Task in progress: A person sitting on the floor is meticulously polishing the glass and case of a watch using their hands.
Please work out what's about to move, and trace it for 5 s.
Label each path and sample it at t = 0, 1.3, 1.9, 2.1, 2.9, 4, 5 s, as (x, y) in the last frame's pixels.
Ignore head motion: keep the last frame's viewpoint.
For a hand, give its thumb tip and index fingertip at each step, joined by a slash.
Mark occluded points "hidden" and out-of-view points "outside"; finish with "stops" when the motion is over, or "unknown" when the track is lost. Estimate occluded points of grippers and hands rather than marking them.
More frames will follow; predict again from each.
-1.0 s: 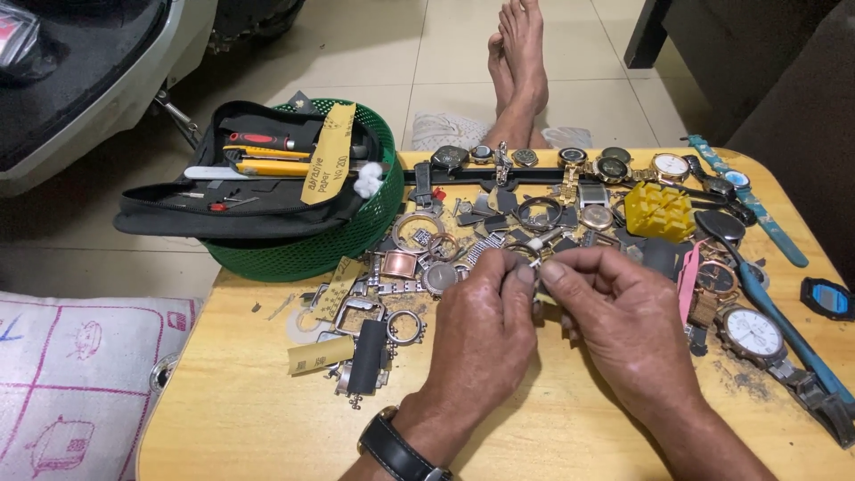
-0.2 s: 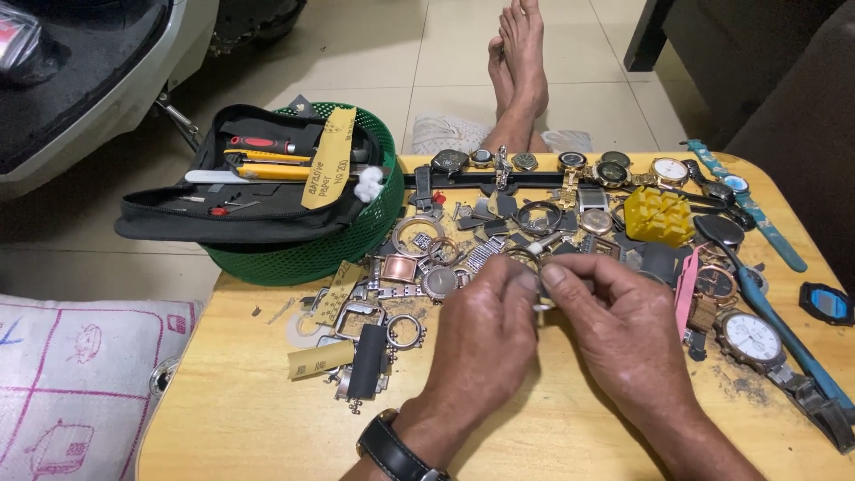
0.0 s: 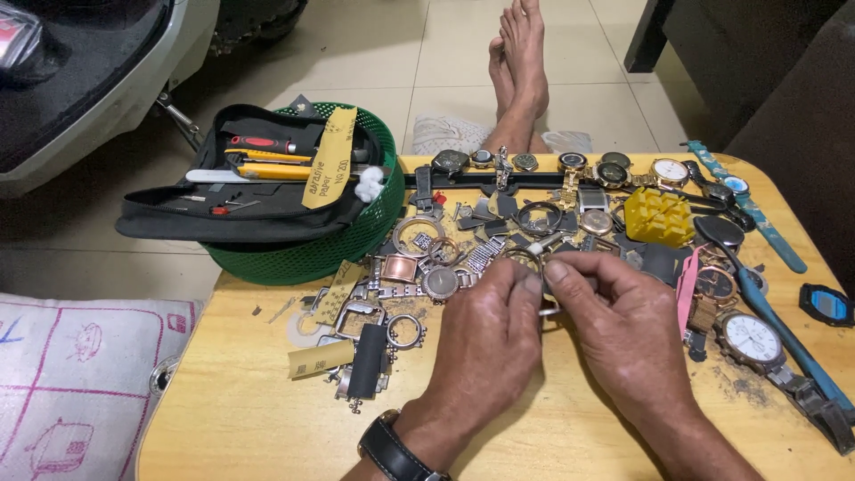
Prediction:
left hand: (539, 288)/(542, 303) (534, 287)/(542, 294) (540, 287)/(547, 299) (536, 283)/(544, 296) (533, 280)/(543, 285) (538, 285)/(546, 294) (533, 278)/(541, 280)
right hand: (556, 284)/(549, 269) (559, 285)/(559, 279) (563, 288)/(563, 276) (559, 289)/(560, 278) (556, 290)/(557, 280) (558, 286)/(556, 279) (554, 292)/(552, 288)

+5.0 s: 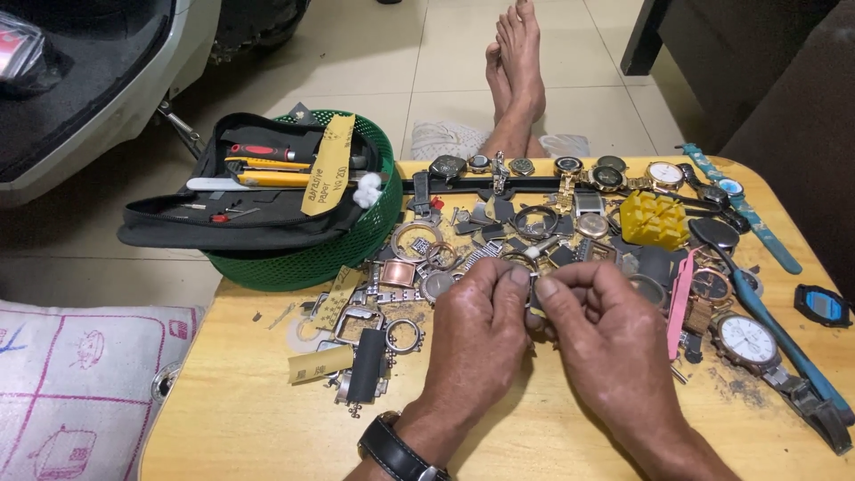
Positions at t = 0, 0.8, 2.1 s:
metal watch case: (529, 291) (527, 286) (548, 311)
small piece of abrasive paper: (537, 299) (533, 305) (554, 284)
left hand: (527, 283)/(535, 285) (523, 276)/(530, 286) (544, 303)/(549, 318)
right hand: (549, 297)/(547, 292) (544, 304)/(545, 288) (561, 285)/(570, 264)

